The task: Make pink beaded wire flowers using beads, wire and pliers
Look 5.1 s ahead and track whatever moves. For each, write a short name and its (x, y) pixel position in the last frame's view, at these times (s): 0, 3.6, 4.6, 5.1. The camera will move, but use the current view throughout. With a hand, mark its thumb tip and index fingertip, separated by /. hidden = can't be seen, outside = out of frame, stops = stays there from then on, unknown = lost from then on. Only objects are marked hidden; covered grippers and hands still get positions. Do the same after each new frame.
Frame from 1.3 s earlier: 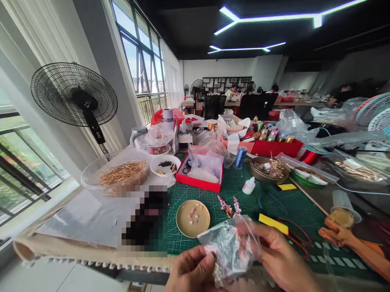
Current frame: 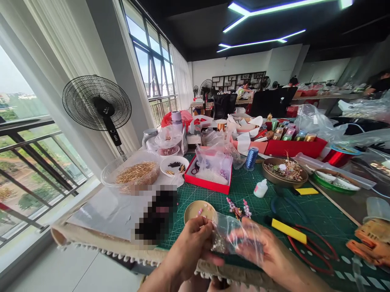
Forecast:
small clear zip bag of gold wire parts: (235, 238) (229, 229) (196, 172) (198, 180)
left hand: (219, 221)/(213, 230) (199, 218)/(203, 225) (191, 179)/(188, 183) (193, 169)/(191, 168)
right hand: (235, 247)/(227, 243) (216, 227)/(218, 232) (203, 148)/(202, 152) (190, 145)/(190, 146)

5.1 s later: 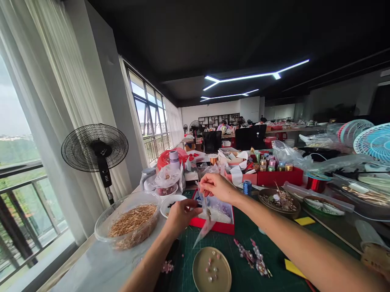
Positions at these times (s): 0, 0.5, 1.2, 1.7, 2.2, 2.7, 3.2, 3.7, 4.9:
small clear zip bag of gold wire parts: (205, 221) (210, 226) (206, 227) (212, 238) (212, 237) (214, 247) stops
thin gold wire strand: (204, 199) (212, 203) (201, 193) (200, 179) (200, 175) (200, 174) (213, 173) (212, 188) (222, 176)
left hand: (201, 209)/(198, 207) (206, 206)/(205, 209) (203, 181)/(202, 185) (197, 173)/(189, 179) (190, 156)/(184, 158) (186, 145)/(182, 145) (194, 137)/(188, 140) (193, 145)/(188, 146) (225, 192)/(224, 194)
right hand: (197, 184)/(196, 185) (212, 193)/(211, 192) (200, 194)/(198, 195) (207, 176)/(206, 178) (210, 189)/(208, 192) (208, 202)/(205, 199) (237, 224)/(232, 223) (230, 240)/(235, 242) (220, 161)/(221, 162)

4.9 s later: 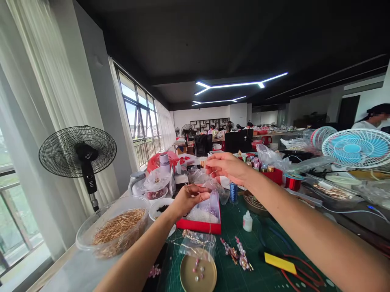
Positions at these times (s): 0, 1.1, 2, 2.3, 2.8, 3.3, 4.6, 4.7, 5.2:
thin gold wire strand: (207, 178) (194, 189) (189, 206) (183, 221) (179, 237) (191, 234) (185, 247) (185, 247) (189, 249)
left hand: (210, 193)/(210, 195) (196, 190)/(200, 190) (193, 216)/(191, 218) (178, 231)/(168, 240) (176, 233)/(174, 242) outside/(154, 289) outside/(166, 281) outside/(163, 277) (143, 255)/(152, 251)
right hand: (205, 164)/(206, 165) (193, 177)/(192, 175) (195, 192)/(190, 188) (202, 203)/(199, 201) (184, 230)/(180, 238) (193, 228)/(193, 237) (191, 245)/(187, 250) (191, 246)/(188, 249) (197, 245)/(192, 251)

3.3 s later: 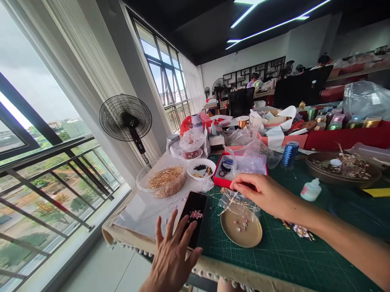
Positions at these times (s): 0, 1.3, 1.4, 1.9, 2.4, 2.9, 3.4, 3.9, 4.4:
thin gold wire strand: (230, 191) (223, 201) (224, 201) (229, 203) (231, 198) (237, 203) (229, 201) (225, 179) (231, 182)
left hand: (192, 244)/(195, 224) (208, 246)/(205, 220) (204, 244)/(202, 218) (183, 201)/(190, 199) (236, 190)/(243, 197) (243, 209)/(239, 208) (231, 204)/(231, 205) (222, 168)/(231, 174) (222, 175)/(239, 180)
right hand: (233, 185)/(232, 193) (232, 201)/(226, 203) (231, 201)/(227, 203) (239, 202)/(232, 205) (237, 190)/(226, 190) (239, 194)/(241, 201) (229, 193)/(230, 198) (223, 171)/(223, 175) (228, 168)/(230, 172)

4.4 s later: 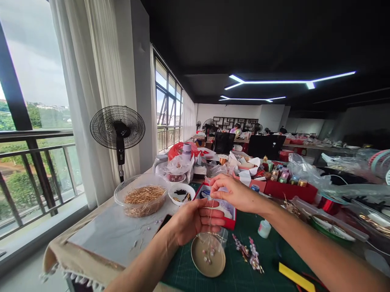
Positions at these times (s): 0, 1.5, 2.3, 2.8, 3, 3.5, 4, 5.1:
thin gold wire strand: (211, 207) (202, 193) (200, 191) (200, 193) (200, 194) (200, 197) (204, 211) (209, 204)
left hand: (206, 200)/(217, 206) (196, 194)/(205, 194) (201, 196)/(204, 199) (203, 196)/(204, 200) (203, 196)/(201, 202) (207, 200)/(200, 208) (208, 212)/(202, 217) (215, 210)/(205, 216)
right hand: (211, 194)/(212, 198) (200, 181)/(200, 184) (199, 182)/(200, 186) (198, 183)/(198, 185) (201, 183)/(200, 187) (206, 188)/(204, 191) (211, 202)/(210, 206) (213, 197)/(211, 201)

